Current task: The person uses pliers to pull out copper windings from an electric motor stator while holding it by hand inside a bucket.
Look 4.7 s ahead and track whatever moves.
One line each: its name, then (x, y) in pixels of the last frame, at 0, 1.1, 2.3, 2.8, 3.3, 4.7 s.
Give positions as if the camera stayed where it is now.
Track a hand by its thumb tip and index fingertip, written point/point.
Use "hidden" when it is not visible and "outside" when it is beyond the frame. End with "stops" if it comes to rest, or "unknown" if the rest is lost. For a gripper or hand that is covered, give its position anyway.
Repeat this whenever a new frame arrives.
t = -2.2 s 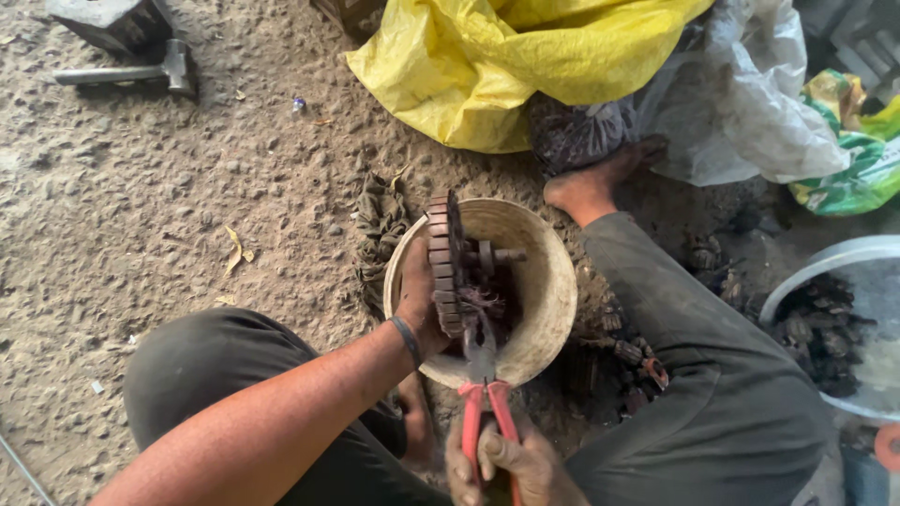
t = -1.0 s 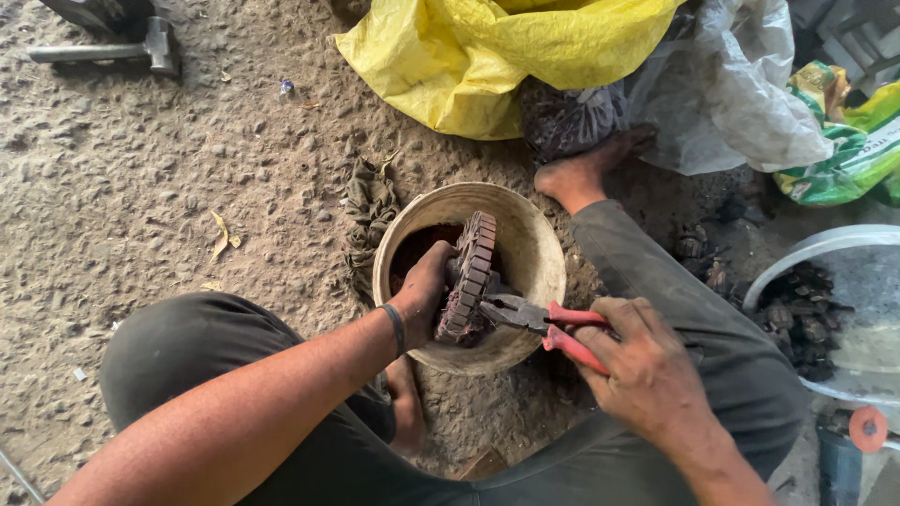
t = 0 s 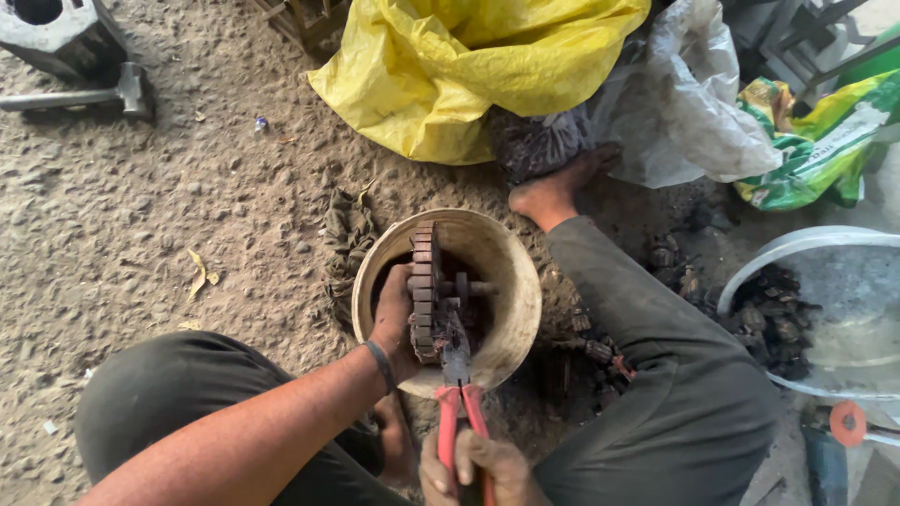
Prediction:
round metal motor stator: (426, 291) (422, 293) (431, 290) (448, 310) (441, 303) (441, 278)
red-handled pliers: (458, 392) (482, 386) (498, 373) (507, 390) (469, 418) (513, 366)
left hand: (408, 262)/(444, 282) (407, 263)/(442, 282) (410, 267)/(446, 283) (435, 279)/(464, 308) (425, 271)/(453, 291) (422, 251)/(463, 268)
right hand: (477, 440)/(467, 473) (482, 430)/(483, 387) (508, 421)/(505, 378) (516, 433)/(535, 422) (477, 463)/(477, 480) (527, 414)/(515, 367)

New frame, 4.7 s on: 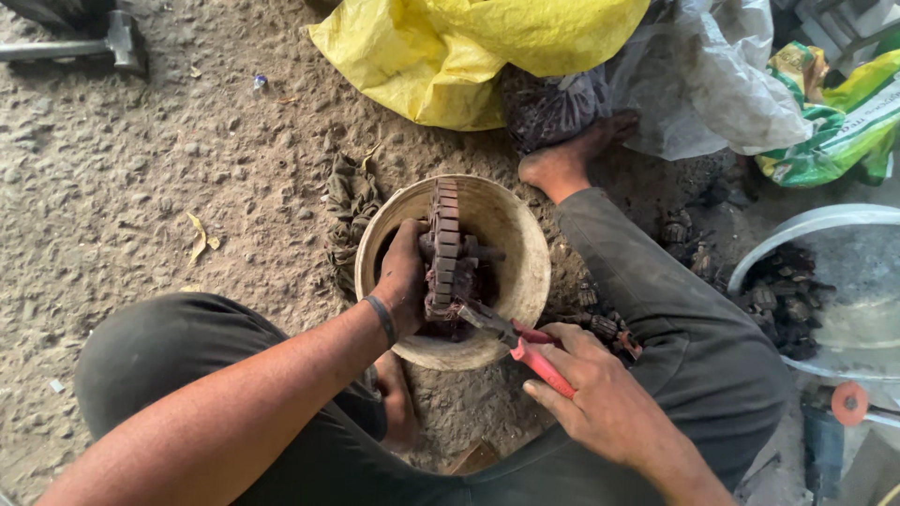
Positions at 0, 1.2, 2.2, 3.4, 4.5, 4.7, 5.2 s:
round metal motor stator: (446, 250) (417, 225) (432, 242) (423, 219) (447, 225) (456, 226) (462, 235)
red-handled pliers: (517, 342) (460, 354) (525, 361) (464, 344) (550, 316) (545, 335) (525, 368)
left hand: (426, 221)/(469, 240) (395, 199)/(436, 217) (415, 213)/(448, 236) (399, 198)/(445, 216) (426, 194)/(480, 224) (432, 197)/(477, 226) (455, 206)/(490, 223)
right hand: (531, 391)/(520, 343) (440, 369)/(444, 359) (525, 410)/(515, 370) (449, 386)/(450, 395) (559, 376)/(560, 320) (550, 390)/(548, 337) (550, 439)/(517, 397)

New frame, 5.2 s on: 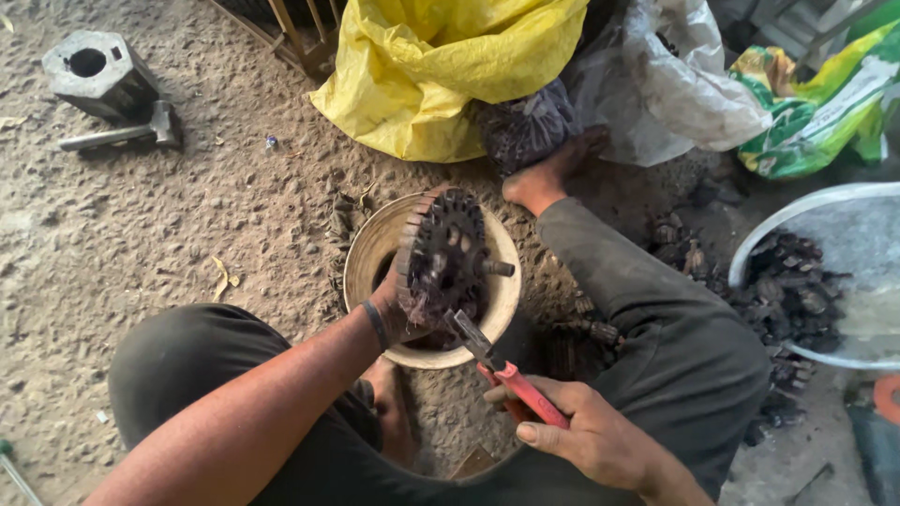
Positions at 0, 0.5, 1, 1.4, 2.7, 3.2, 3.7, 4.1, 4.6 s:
round metal motor stator: (443, 259) (460, 287) (438, 272) (409, 260) (436, 280) (435, 278) (429, 268) (424, 247) (465, 238)
red-handled pliers: (499, 370) (499, 352) (492, 356) (451, 355) (493, 340) (490, 354) (443, 375) (460, 350) (518, 350)
left hand: (435, 234)/(467, 246) (463, 268)/(491, 291) (418, 244)/(458, 271) (390, 248)/(448, 256) (424, 256)/(465, 285) (424, 250)/(458, 281) (413, 244)/(458, 270) (391, 225)/(432, 234) (401, 201)/(417, 218)
right hand: (521, 432)/(495, 398) (517, 403)/(506, 355) (493, 393)/(509, 388) (444, 399)/(432, 403) (496, 377)/(508, 352) (491, 394)/(493, 358) (447, 416)/(422, 391) (447, 366)/(453, 358) (497, 381)/(503, 399)

